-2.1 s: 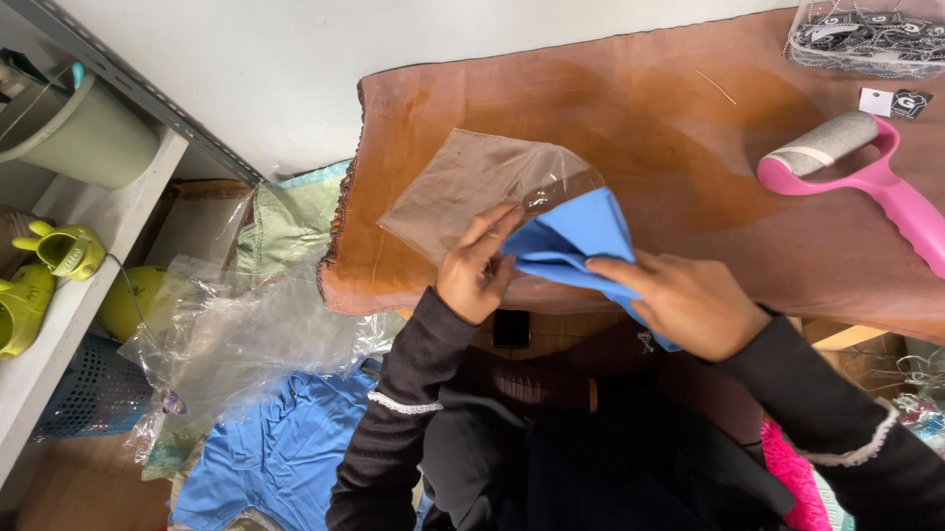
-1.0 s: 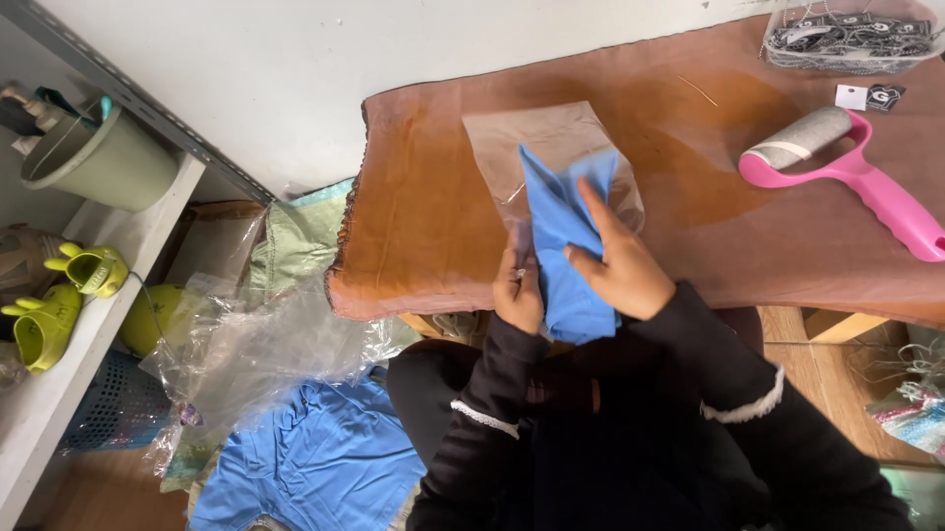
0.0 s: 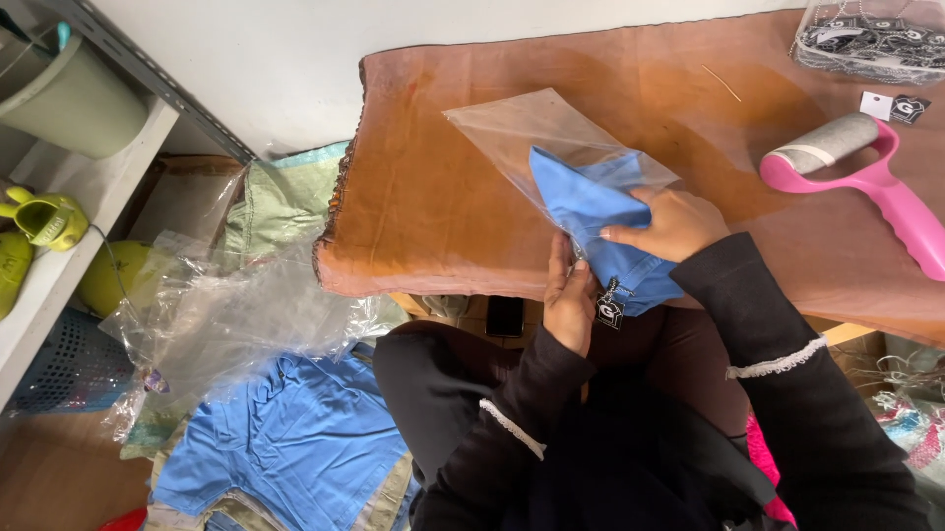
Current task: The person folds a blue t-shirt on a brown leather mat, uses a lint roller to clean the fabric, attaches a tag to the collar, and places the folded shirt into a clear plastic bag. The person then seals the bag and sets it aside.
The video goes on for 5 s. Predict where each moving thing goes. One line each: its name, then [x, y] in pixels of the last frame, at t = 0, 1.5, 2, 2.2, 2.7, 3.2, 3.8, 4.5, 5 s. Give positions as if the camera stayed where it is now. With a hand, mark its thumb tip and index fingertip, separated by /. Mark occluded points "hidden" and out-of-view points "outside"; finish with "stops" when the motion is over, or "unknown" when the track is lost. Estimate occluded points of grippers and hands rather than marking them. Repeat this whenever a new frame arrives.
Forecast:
folded blue t-shirt: [605, 224] [518, 175] [511, 164] [509, 156] [514, 154] [525, 153] stops
clear plastic bag: [554, 165] [510, 170] [517, 172] [518, 171] [532, 178] [542, 184] [540, 175] [540, 172] [546, 181]
left hand: [582, 261]/[555, 232] [523, 272]/[487, 233] [533, 276]/[524, 234] [538, 278]/[533, 245] [516, 256]/[508, 241] [554, 239]/[534, 215] [538, 215]/[531, 211] [545, 219]/[528, 172] [519, 206]/[500, 157]
right hand: [593, 232]/[629, 196] [494, 238]/[479, 198] [514, 236]/[494, 198] [504, 211]/[489, 176] [593, 256]/[572, 232] [581, 222]/[584, 210] [585, 219]/[592, 215] [598, 213]/[601, 191] [562, 241]/[559, 199]

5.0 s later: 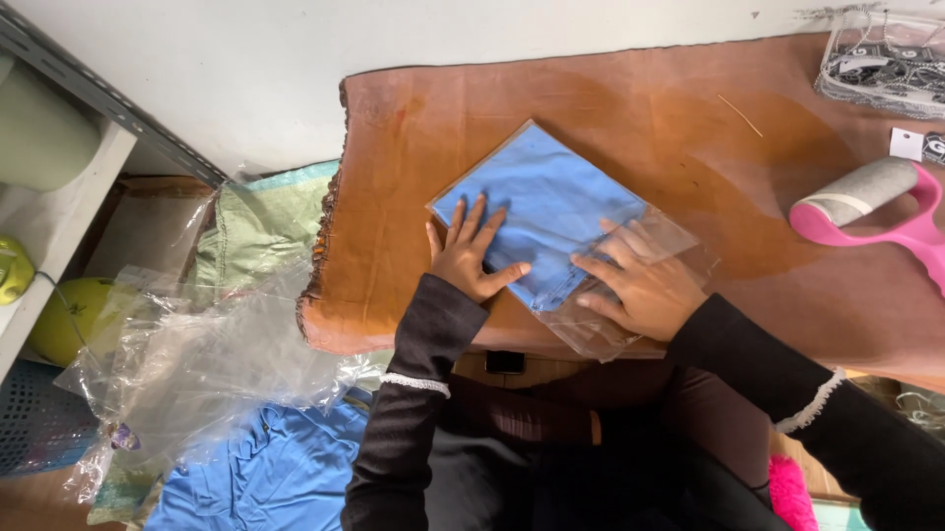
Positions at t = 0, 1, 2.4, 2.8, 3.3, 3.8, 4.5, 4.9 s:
clear plastic bag: [561, 236] [564, 236] [555, 229] [555, 228] [551, 236] [547, 241] [538, 231] [534, 220]
left hand: [533, 266]/[507, 207] [536, 263]/[509, 205] [542, 371]/[535, 324] [520, 342]/[528, 342] [534, 358]/[533, 366] [521, 358]/[517, 355] [495, 320]/[503, 315] [477, 280]/[485, 279]
right hand: [581, 304]/[575, 256] [549, 326]/[520, 281] [678, 334]/[660, 283] [684, 304]/[671, 295] [681, 308]/[676, 303] [653, 353]/[634, 299] [644, 316]/[627, 287] [629, 216]/[629, 213]

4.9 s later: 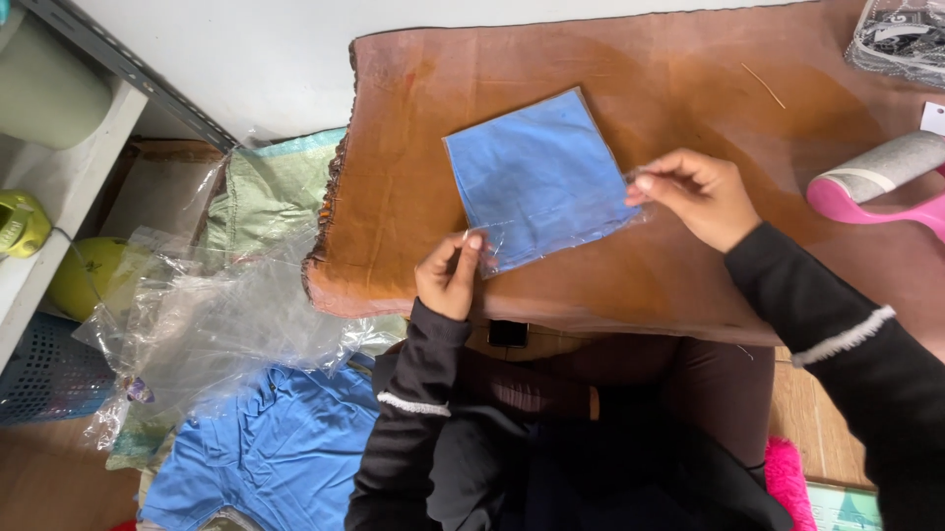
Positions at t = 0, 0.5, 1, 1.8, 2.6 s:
folded blue t-shirt: [539, 178] [539, 178] [539, 178] [539, 178] [640, 199]
clear plastic bag: [542, 183] [536, 180] [536, 174] [529, 160] [641, 195]
left hand: [481, 242]/[489, 241] [473, 216]/[470, 217] [549, 237]/[550, 199] [545, 246]/[531, 194] [520, 184]/[488, 139]
right hand: [639, 181]/[639, 178] [618, 168]/[626, 166] [615, 175]/[621, 166] [540, 243]/[532, 190] [779, 130]/[792, 95]

